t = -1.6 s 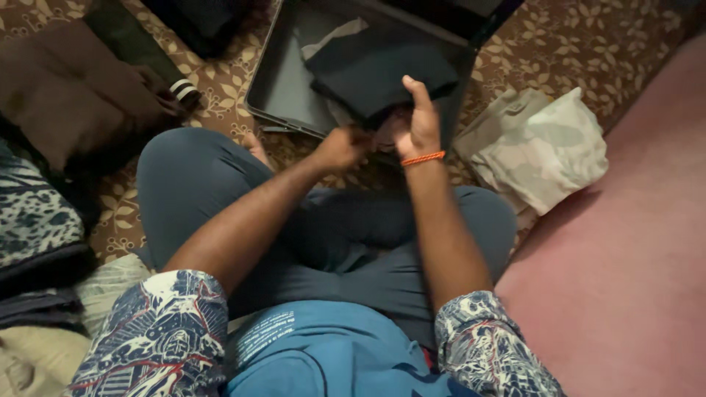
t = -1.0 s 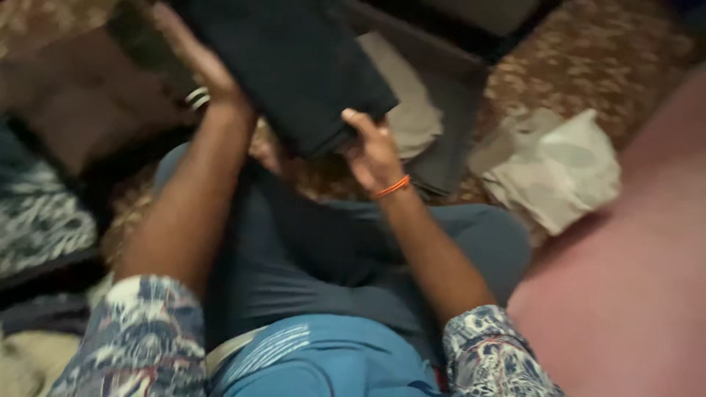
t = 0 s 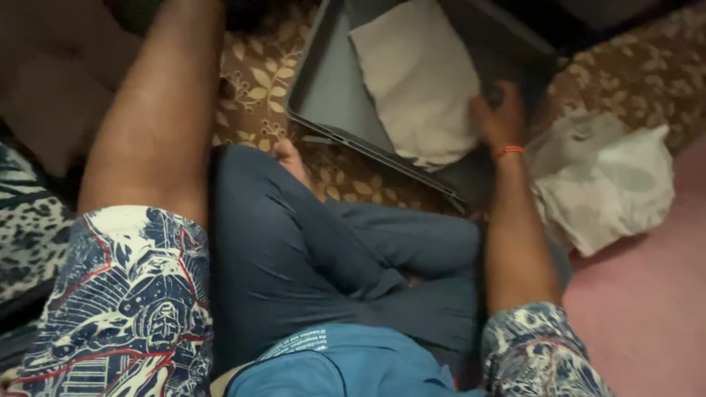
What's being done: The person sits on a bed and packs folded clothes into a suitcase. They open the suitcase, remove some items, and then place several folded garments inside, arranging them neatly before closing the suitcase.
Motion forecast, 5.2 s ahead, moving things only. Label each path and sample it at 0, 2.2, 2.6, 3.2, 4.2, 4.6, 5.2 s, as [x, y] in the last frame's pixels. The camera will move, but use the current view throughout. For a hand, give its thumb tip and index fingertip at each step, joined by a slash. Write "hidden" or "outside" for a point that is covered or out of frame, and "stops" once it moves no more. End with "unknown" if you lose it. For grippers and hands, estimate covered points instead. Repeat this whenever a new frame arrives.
gray hard-shell suitcase: [419, 94] [419, 94] [419, 94] [450, 84] [444, 81] [444, 84] [440, 85]
black folded garment: [245, 11] outside stops
light gray folded garment: [417, 83] hidden outside outside stops

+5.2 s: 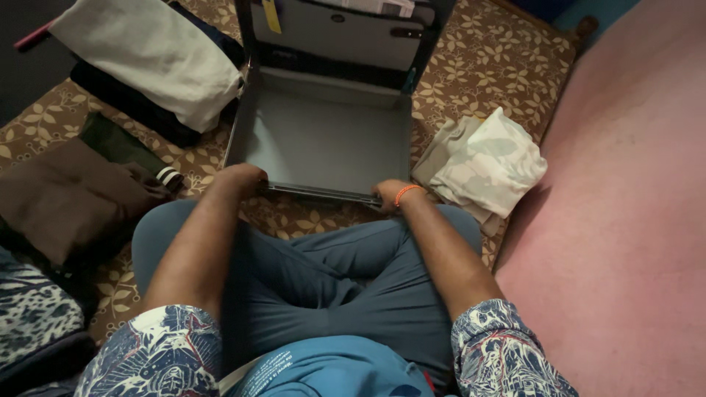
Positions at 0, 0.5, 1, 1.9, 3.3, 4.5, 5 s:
left hand: [252, 193]/[265, 187] [251, 199]/[262, 190] [256, 193]/[263, 186] [279, 185]/[286, 180] [272, 184]/[275, 180] [266, 182]/[275, 180] [275, 184]/[278, 181]
right hand: [385, 213]/[376, 198] [372, 218]/[375, 200] [372, 216]/[369, 198] [362, 208]/[375, 194] [365, 195]/[366, 193] [361, 196]/[368, 191] [356, 198]/[366, 189]

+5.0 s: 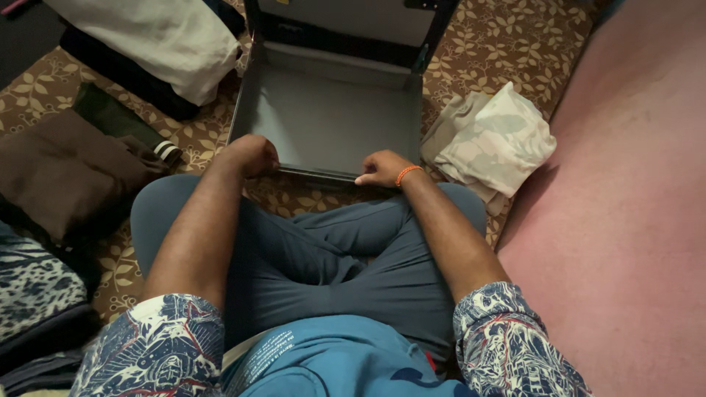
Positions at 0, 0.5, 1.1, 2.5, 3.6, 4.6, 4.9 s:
pale camouflage folded garment: [502, 139] [502, 139] [502, 139] [521, 124] [395, 105] [368, 102] [368, 97]
left hand: [273, 168]/[276, 164] [282, 167]/[289, 159] [346, 154]/[349, 145] [320, 144]/[321, 131] [327, 140]/[323, 123] [352, 157]/[344, 122] [351, 151]/[348, 118]
right hand: [357, 184]/[367, 175] [363, 160]/[371, 156] [470, 164]/[512, 116] [526, 143]/[536, 124] [390, 137]/[370, 118] [359, 135]/[390, 98] [364, 125]/[395, 94]

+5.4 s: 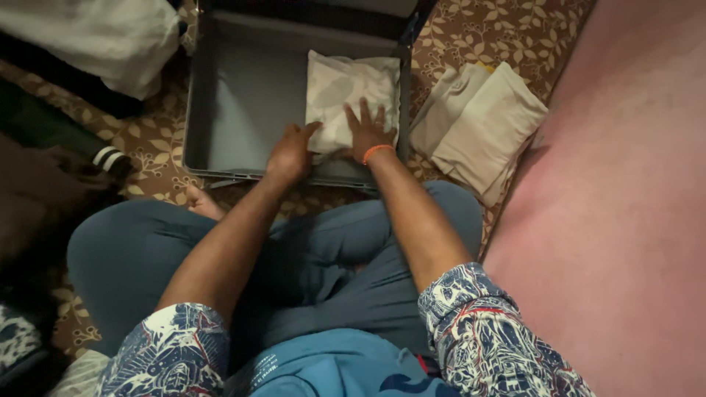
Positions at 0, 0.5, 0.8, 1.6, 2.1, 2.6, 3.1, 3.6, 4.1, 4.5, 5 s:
cream folded garment: [490, 130] [490, 130] [490, 130] [490, 130] [490, 130] [490, 130] [490, 130] [486, 139] [479, 129] [474, 135] [481, 122]
left hand: [306, 154]/[319, 126] [312, 157]/[310, 137] [317, 153]/[318, 127] [326, 133]/[320, 117] [340, 134]/[335, 102] [335, 156]/[326, 111] [311, 165]/[299, 123] [319, 171]/[312, 129] stops
right hand: [344, 158]/[349, 104] [336, 164]/[347, 106] [336, 153]/[347, 107] [336, 137]/[367, 97] [339, 128]/[367, 92] [346, 128]/[367, 89] [448, 127]/[480, 104] [472, 171]/[491, 169] [473, 156]/[479, 153] [473, 156]/[469, 153] [495, 141]/[491, 137]

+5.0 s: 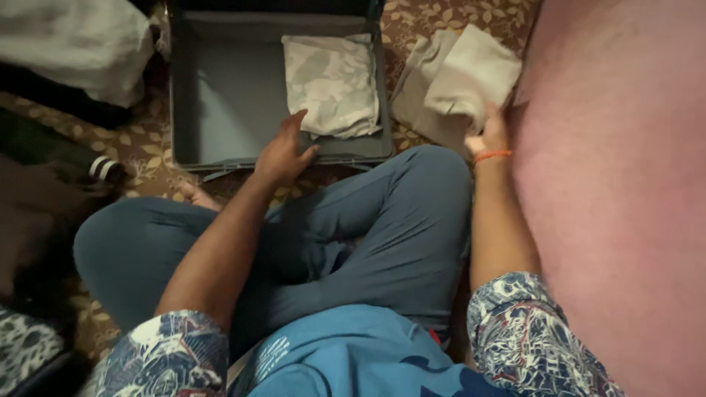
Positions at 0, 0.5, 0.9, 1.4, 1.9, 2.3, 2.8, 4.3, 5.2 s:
cream folded garment: [472, 77] [392, 41] [335, 75] [337, 68] [328, 77] [328, 72] [334, 69] [326, 115] [326, 115]
beige folded garment: [419, 90] [419, 90] [419, 90] [419, 90] [419, 90] [419, 90] [419, 90] [458, 147] [218, 139]
left hand: [315, 149]/[301, 109] [302, 104]/[305, 96] [297, 91]/[303, 97] [318, 106]/[303, 70] [312, 81]/[293, 71] [304, 67]/[298, 40] [331, 112]/[332, 76] [313, 175]/[318, 162] [135, 108]/[197, 100]
right hand: [488, 99]/[484, 96] [441, 32]/[431, 20] [361, 95]/[373, 78] [362, 84]/[378, 57] [329, 101]/[349, 58] [309, 112]/[333, 67] [360, 91]/[373, 55] [493, 95]/[480, 78] [275, 163]/[294, 155]

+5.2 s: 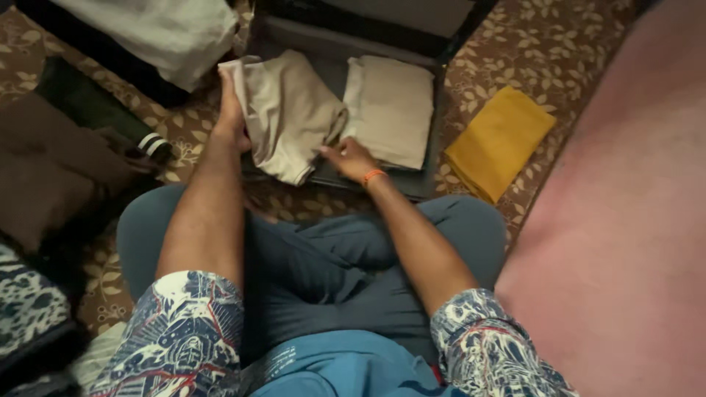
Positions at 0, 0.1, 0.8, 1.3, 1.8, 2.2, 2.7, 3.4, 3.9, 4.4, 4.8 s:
beige folded garment: [287, 114] [288, 114] [300, 109] [295, 106] [296, 105] [296, 106] [292, 104] [294, 97] [292, 104] [298, 102] [292, 92]
left hand: [219, 70]/[269, 78] [219, 71]/[268, 79] [216, 73]/[257, 89] [241, 101]/[242, 68] [294, 133]/[271, 83] [291, 144]/[269, 89] [295, 134]/[254, 97] [293, 109]/[273, 66] [284, 62]/[268, 34] [281, 88]/[269, 37] [238, 120]/[270, 57]
right hand: [323, 150]/[339, 148] [319, 145]/[332, 142] [335, 113]/[351, 86] [332, 115]/[350, 80] [331, 115]/[338, 76] [325, 111]/[335, 73] [296, 133]/[322, 88] [306, 121]/[328, 70] [298, 102]/[324, 42] [318, 90]/[342, 46] [288, 161]/[291, 96]

